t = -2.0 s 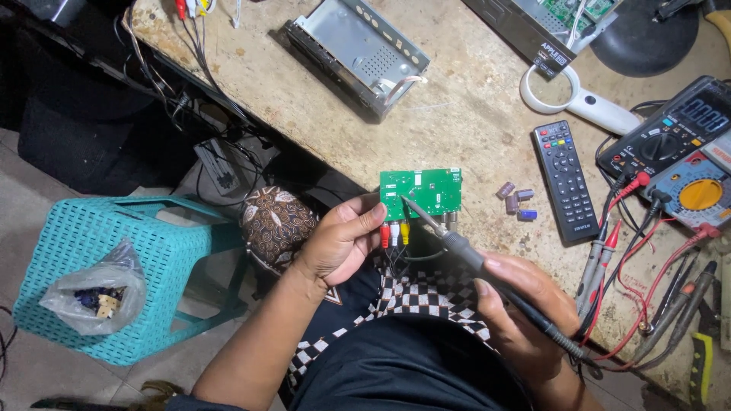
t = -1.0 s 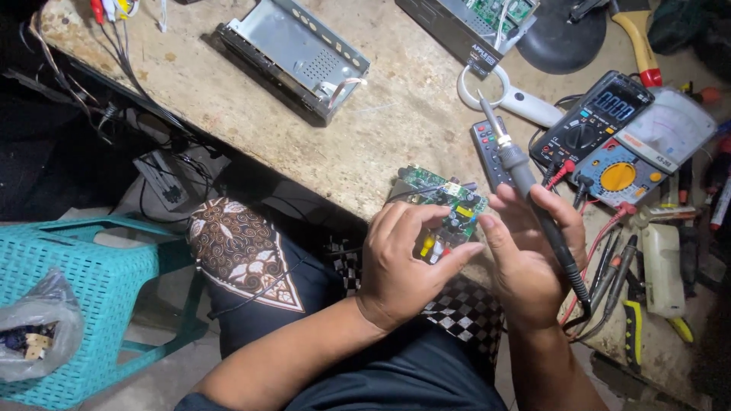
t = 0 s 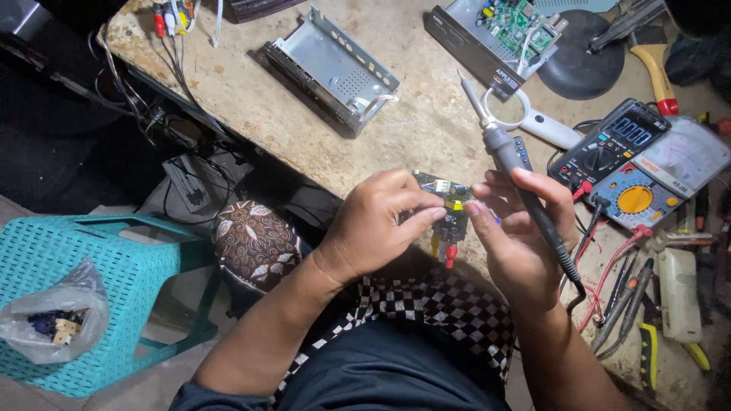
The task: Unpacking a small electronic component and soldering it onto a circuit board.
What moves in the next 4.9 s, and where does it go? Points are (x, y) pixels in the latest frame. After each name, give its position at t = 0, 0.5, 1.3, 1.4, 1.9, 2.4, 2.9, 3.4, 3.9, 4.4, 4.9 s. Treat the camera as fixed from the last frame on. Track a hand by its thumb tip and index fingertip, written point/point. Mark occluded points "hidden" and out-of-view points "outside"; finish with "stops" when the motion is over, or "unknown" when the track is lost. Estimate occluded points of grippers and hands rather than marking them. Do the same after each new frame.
green circuit board with attached cables: (445, 203) (406, 189) (388, 193) (389, 194) (392, 192) (406, 188) (424, 185) (420, 186) (419, 186) (412, 189) (408, 189)
soldering iron: (520, 180) (480, 176) (478, 218) (479, 219) (481, 222) (490, 230) (495, 237) (484, 238) stops
left hand: (443, 211)/(443, 202) (395, 195)/(394, 190) (369, 196)/(377, 183) (370, 197)/(378, 182) (376, 195)/(373, 193) (393, 193)/(386, 190) (414, 189)/(415, 184) (405, 189)/(405, 186) (405, 189)/(404, 186) (397, 193)/(396, 189) (392, 194)/(392, 193)
right hand: (469, 211)/(517, 178) (465, 199)/(475, 165) (484, 219)/(473, 207) (483, 220)/(473, 208) (490, 223)/(478, 211) (498, 229)/(486, 219) (502, 236)/(484, 228) (494, 238)/(478, 231) stops

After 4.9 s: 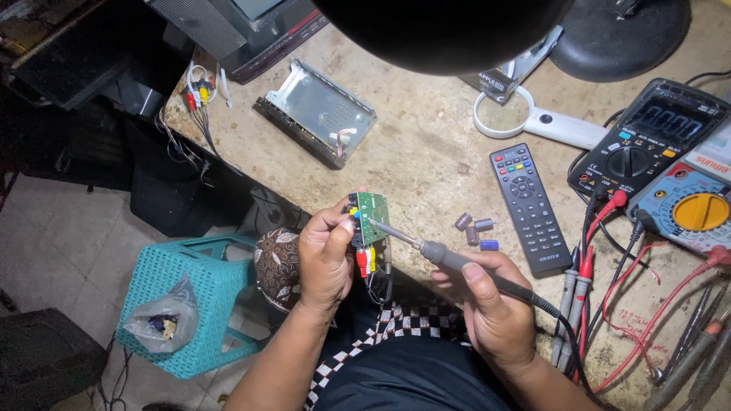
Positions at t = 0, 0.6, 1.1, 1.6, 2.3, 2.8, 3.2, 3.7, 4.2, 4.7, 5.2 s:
green circuit board with attached cables: (370, 217) (372, 219) (395, 224) (365, 222) (357, 207) (361, 206) (360, 206) (360, 207) (360, 207) (359, 208) (372, 212)
soldering iron: (463, 264) (460, 266) (527, 255) (506, 270) (433, 251) (429, 253) (429, 253) (427, 253) (428, 255) (430, 254) (480, 257)
left hand: (352, 223)/(352, 222) (348, 222)/(351, 223) (411, 257)/(386, 217) (360, 255)/(357, 221) (318, 220)/(341, 196) (322, 216)/(341, 199) (323, 216)/(343, 200) (324, 215)/(343, 202) (324, 217)/(342, 200) (323, 218)/(341, 200) (346, 223)/(347, 204)
right hand: (470, 267)/(460, 256) (469, 269)/(457, 258) (542, 270)/(540, 251) (521, 284)/(521, 258) (437, 253)/(434, 241) (428, 255)/(428, 241) (430, 256)/(430, 242) (427, 256)/(428, 242) (428, 257)/(428, 243) (433, 258)/(432, 243) (489, 272)/(492, 249)

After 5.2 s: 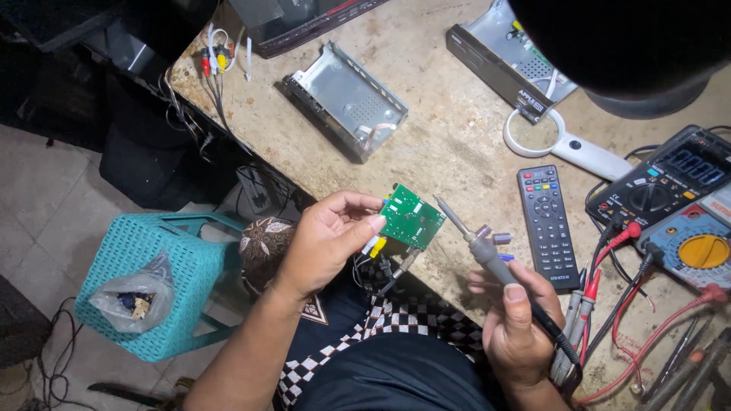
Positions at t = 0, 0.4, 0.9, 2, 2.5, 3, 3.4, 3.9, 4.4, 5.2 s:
green circuit board with attached cables: (410, 217) (473, 262) (479, 268) (402, 203) stops
soldering iron: (503, 273) (578, 298) (593, 308) (470, 267) (468, 262) (471, 262) (467, 259) (465, 260) (464, 259) (506, 267)
left hand: (382, 225)/(384, 205) (486, 301)/(462, 269) (500, 313)/(484, 279) (368, 193)/(368, 185) (383, 207)/(373, 186) (385, 205)/(374, 187) (385, 205)/(375, 187) (386, 206)/(375, 190) (386, 205)/(373, 191) (399, 225)/(389, 209)
right hand: (513, 289)/(514, 265) (572, 309)/(594, 295) (583, 322)/(608, 310) (464, 277)/(481, 258) (462, 272)/(480, 254) (460, 267)/(476, 249) (454, 263)/(469, 244) (452, 265)/(468, 245) (450, 263)/(466, 245) (495, 277)/(520, 256)

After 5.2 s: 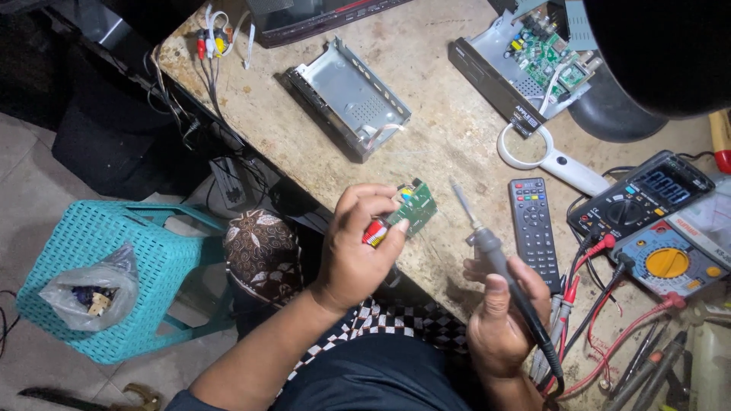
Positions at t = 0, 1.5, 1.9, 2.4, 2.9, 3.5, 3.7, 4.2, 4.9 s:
green circuit board with attached cables: (410, 208) (404, 215) (384, 199) stops
soldering iron: (503, 271) (496, 223) (478, 260) (447, 257) (448, 255) (447, 256) (445, 255) (444, 255) (439, 257)
left hand: (404, 225)/(397, 208) (399, 220)/(401, 206) (375, 219)/(371, 191) (370, 221)/(367, 193) (369, 218)/(369, 190) (362, 215)/(368, 196) (361, 216)/(368, 193) (354, 201)/(365, 195) (355, 211)/(361, 203)
right hand: (493, 280)/(516, 260) (474, 235)/(493, 202) (482, 274)/(480, 245) (447, 262)/(448, 244) (448, 260)/(446, 242) (443, 263)/(444, 242) (442, 263)/(443, 242) (441, 263)/(442, 242) (433, 265)/(435, 244)

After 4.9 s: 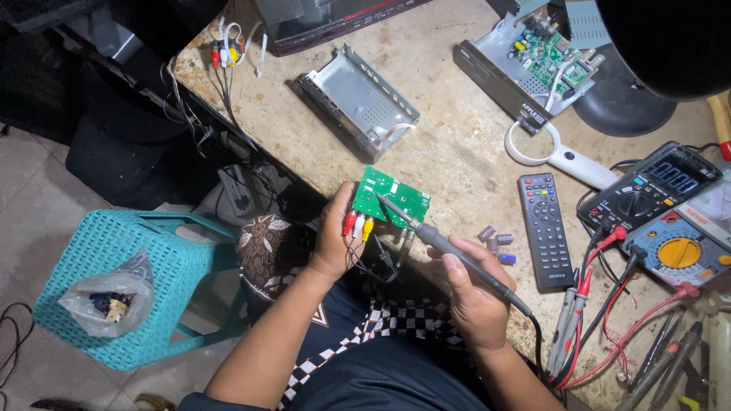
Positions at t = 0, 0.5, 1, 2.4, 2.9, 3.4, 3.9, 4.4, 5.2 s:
green circuit board with attached cables: (391, 198) (393, 197) (453, 219) (434, 206) (402, 194) (403, 200) stops
soldering iron: (452, 252) (463, 253) (518, 241) (490, 237) (486, 243) (475, 256) (461, 252) (459, 252) (526, 267)
left hand: (368, 210)/(374, 202) (362, 219)/(375, 201) (429, 216)/(434, 202) (426, 235)/(427, 209) (361, 198)/(366, 187) stops
right hand: (447, 259)/(448, 239) (464, 263)/(467, 243) (458, 271)/(507, 236) (434, 267)/(474, 234) (482, 258)/(494, 223) (483, 267)/(484, 246) (465, 260)/(466, 241) (464, 260)/(465, 241) (507, 270)/(518, 252)

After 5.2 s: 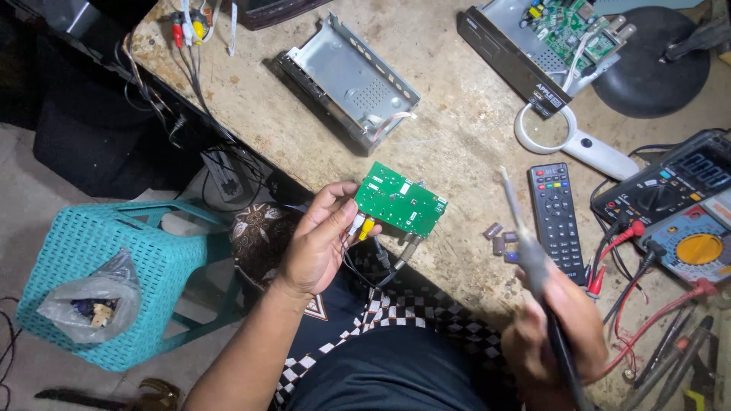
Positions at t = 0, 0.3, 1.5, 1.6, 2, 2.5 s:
green circuit board with attached cables: (400, 200) (404, 197) (418, 208) stops
soldering iron: (539, 280) (537, 274) (483, 267) stops
left hand: (353, 205)/(359, 189) (358, 199)/(366, 184) (384, 215)/(392, 193) stops
right hand: (518, 282)/(530, 262) (526, 288)/(542, 261) (486, 281)/(490, 259) (482, 281)/(488, 259) stops

